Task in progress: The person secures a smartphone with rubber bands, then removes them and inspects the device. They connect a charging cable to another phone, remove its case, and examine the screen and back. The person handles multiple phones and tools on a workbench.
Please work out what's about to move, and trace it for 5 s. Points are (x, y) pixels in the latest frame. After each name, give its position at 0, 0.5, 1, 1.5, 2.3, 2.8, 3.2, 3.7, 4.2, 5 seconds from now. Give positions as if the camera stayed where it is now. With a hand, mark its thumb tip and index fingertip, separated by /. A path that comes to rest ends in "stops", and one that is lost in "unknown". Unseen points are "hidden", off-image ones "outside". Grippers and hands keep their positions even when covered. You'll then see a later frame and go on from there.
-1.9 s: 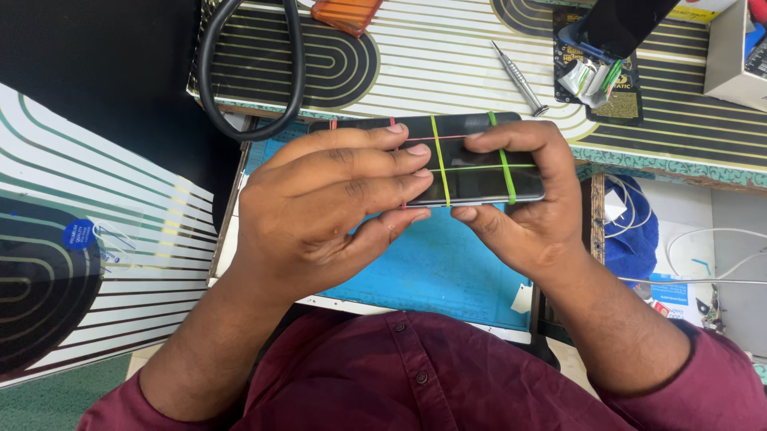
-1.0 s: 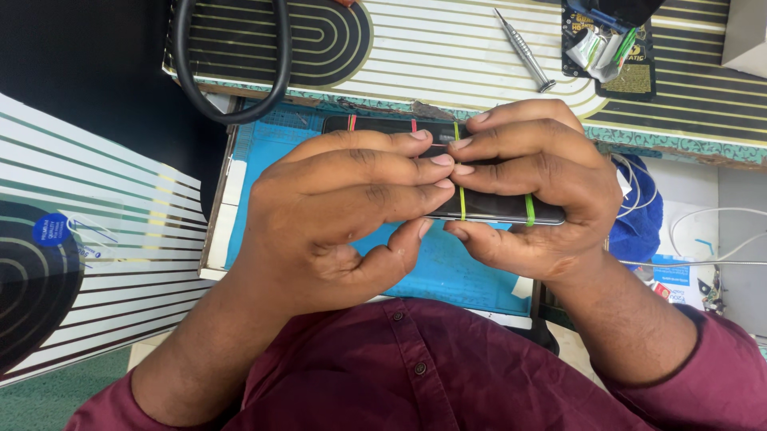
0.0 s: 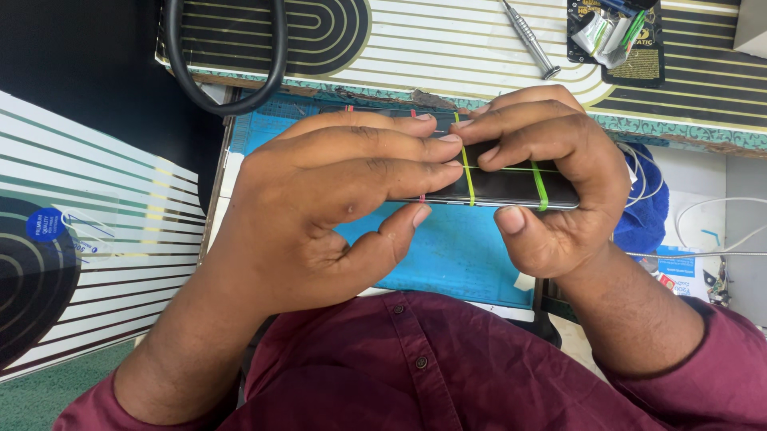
smartphone wrapped in rubber bands: (453, 159) (453, 159) (457, 154) (440, 160) (440, 163) (440, 159) (442, 159) (435, 169) stops
left hand: (420, 215)/(443, 180) (411, 183)/(444, 158) (421, 165)/(440, 117) (427, 171)/(426, 135) (428, 173)/(430, 147) (414, 173)/(431, 142) (400, 181)/(424, 143) (407, 182)/(413, 162) (409, 182)/(412, 160) (406, 175)/(423, 150)
right hand: (491, 203)/(494, 152) (524, 184)/(493, 144) (521, 153)/(533, 94) (489, 169)/(511, 120) (469, 179)/(495, 125) (494, 170)/(494, 121) (464, 174)/(492, 113) (454, 179)/(465, 148) (447, 180)/(456, 148) (454, 180)/(463, 146)

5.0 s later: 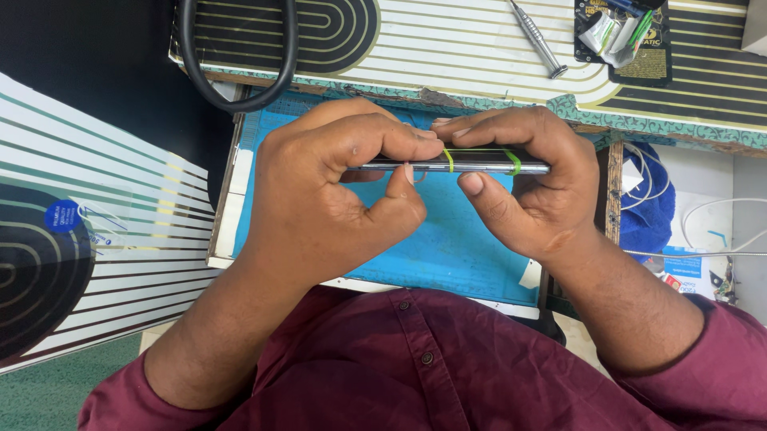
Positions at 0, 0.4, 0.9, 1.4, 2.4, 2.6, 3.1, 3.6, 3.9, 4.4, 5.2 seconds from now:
smartphone wrapped in rubber bands: (441, 162) (452, 147) (456, 146) (455, 150) (457, 148) (457, 148) (462, 144) (457, 146) (453, 144) (458, 121) (458, 101)
left hand: (413, 169)/(431, 144) (377, 174)/(403, 31) (377, 154)/(412, 62) (384, 151)/(419, 81) (388, 148)/(420, 109) (395, 149)/(421, 115) (383, 131)/(393, 39) (402, 144)/(400, 46) (373, 121)/(392, 49) (290, 83)/(317, 90) (363, 118)/(351, 48)
right hand: (461, 174)/(470, 141) (496, 157)/(504, 129) (495, 152)/(513, 123) (492, 158)/(512, 128) (495, 152)/(528, 116) (492, 151)/(523, 118) (502, 145)/(519, 115) (497, 144)/(519, 120) (489, 142)/(505, 127) (516, 111)/(521, 105) (539, 77)/(518, 80)

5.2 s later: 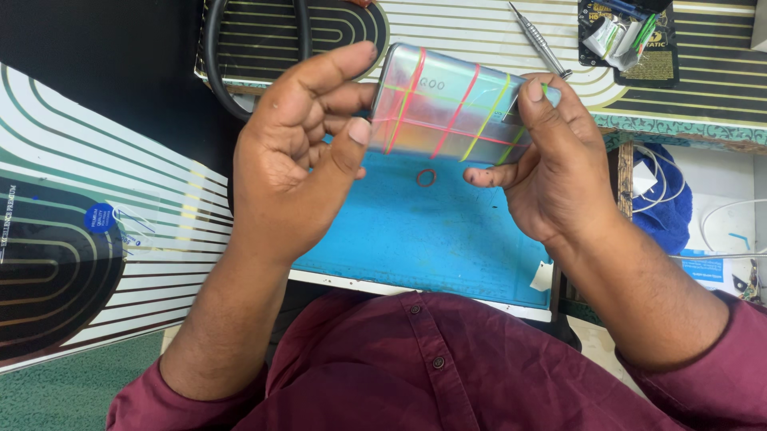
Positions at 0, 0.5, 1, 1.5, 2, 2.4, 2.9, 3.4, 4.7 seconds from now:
smartphone wrapped in rubber bands: (460, 108) (454, 111) (455, 113) (450, 125) (451, 131) (447, 135) (435, 136) (424, 138) (404, 122)
left hand: (369, 124)/(357, 61) (377, 139)/(368, 55) (370, 139)/(364, 94) (312, 112)/(337, 139) (380, 142)/(360, 79) (377, 130)/(376, 93) (416, 182)/(407, 85) (414, 180)/(421, 68) (397, 188)/(395, 105)
right hand: (536, 83)/(518, 87) (526, 84)/(485, 88) (526, 84)/(484, 89) (523, 91)/(493, 89) (516, 98)/(502, 87) (508, 102)/(497, 87) (514, 100)/(491, 86) (510, 118)/(480, 86) (689, 18)/outside

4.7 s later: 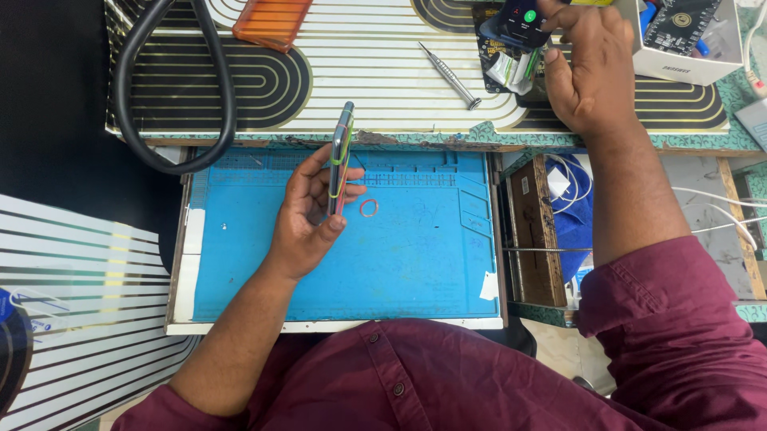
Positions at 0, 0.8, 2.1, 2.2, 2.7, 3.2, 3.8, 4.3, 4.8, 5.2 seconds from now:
smartphone wrapped in rubber bands: (340, 162) (346, 166) (370, 178) (386, 167) (404, 179) (390, 204) (384, 187) (380, 194) (387, 192) (386, 183)
left hand: (341, 223)/(332, 146) (339, 224)/(337, 154) (339, 218)/(382, 166) (370, 226)/(383, 165) (416, 241)/(386, 156) (376, 243)/(383, 189) (378, 229)/(371, 191) (372, 219)/(369, 189) (381, 242)/(374, 180) (361, 221)/(358, 174)
right hand: (559, 58)/(553, 25) (531, 73)/(528, 29) (417, 173)/(440, 69) (420, 175)/(447, 64) (430, 186)/(429, 95) (423, 210)/(437, 172) (417, 214)/(444, 180) (415, 207)/(435, 183) (423, 206)/(433, 170) (429, 190)/(432, 164)

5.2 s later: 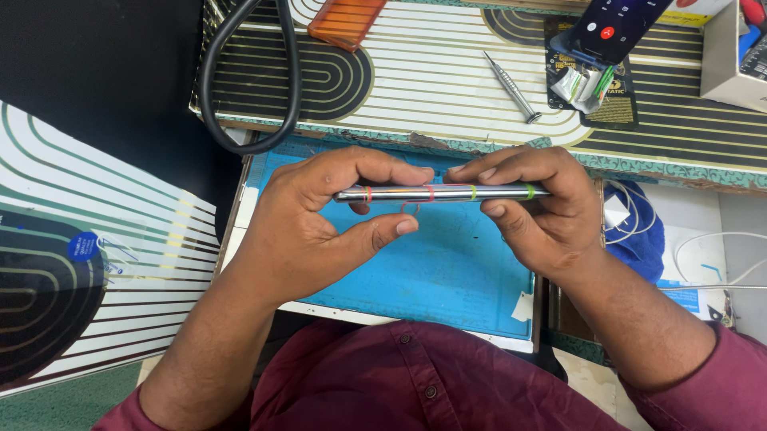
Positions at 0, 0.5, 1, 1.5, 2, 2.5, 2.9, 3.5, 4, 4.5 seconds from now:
smartphone wrapped in rubber bands: (443, 193) (441, 195) (435, 193) (450, 173) (470, 176) (507, 164) (505, 134) (486, 155) (483, 163) (497, 158)
left hand: (414, 230)/(418, 181) (400, 204)/(408, 173) (388, 178)/(396, 145) (374, 156)/(387, 137) (389, 173)/(408, 158) (413, 209)/(437, 170) (443, 249)/(430, 256) (485, 304)/(451, 277) (451, 244)/(429, 186) (381, 182)/(363, 147)
right hand: (487, 205)/(493, 178) (489, 202)/(493, 174) (504, 190)/(482, 135) (467, 240)/(525, 87) (459, 241)/(547, 72) (541, 194)/(511, 83) (574, 116)/(472, 107) (571, 128)/(454, 130) (565, 135)/(454, 147) (564, 137)/(465, 143)

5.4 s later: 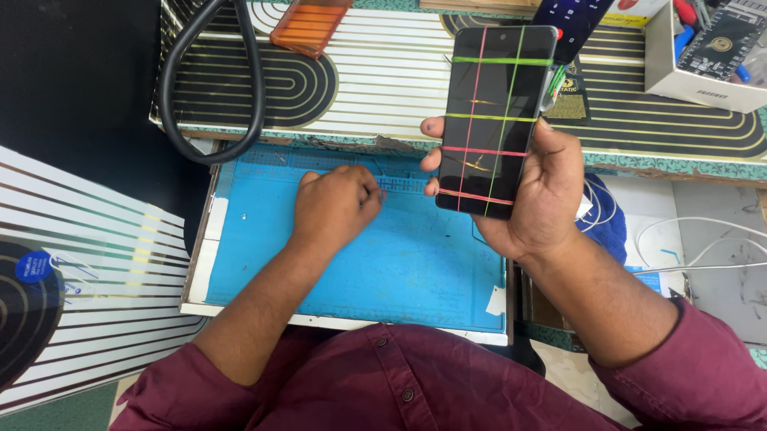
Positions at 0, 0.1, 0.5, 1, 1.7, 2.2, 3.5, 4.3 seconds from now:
smartphone wrapped in rubber bands: (494, 122) (492, 124) (493, 123) (488, 120) (471, 129) (466, 137) (435, 165) (372, 173)
loose red rubber band: (381, 195) (370, 175) (371, 164) (365, 165) (365, 165) (365, 165) hidden hidden
left hand: (380, 196)/(371, 198) (367, 173)/(364, 175) (359, 158)/(346, 171) (371, 181)/(358, 158) (389, 183)/(408, 161) outside/(474, 391) (454, 219)/(418, 123) (367, 207)/(398, 136)
right hand: (547, 112)/(457, 99) (544, 113)/(456, 100) (546, 112)/(457, 99) (539, 107)/(451, 102) (526, 115)/(444, 107) (524, 127)/(438, 115) (447, 181)/(439, 115) (555, 83)/(573, 43)

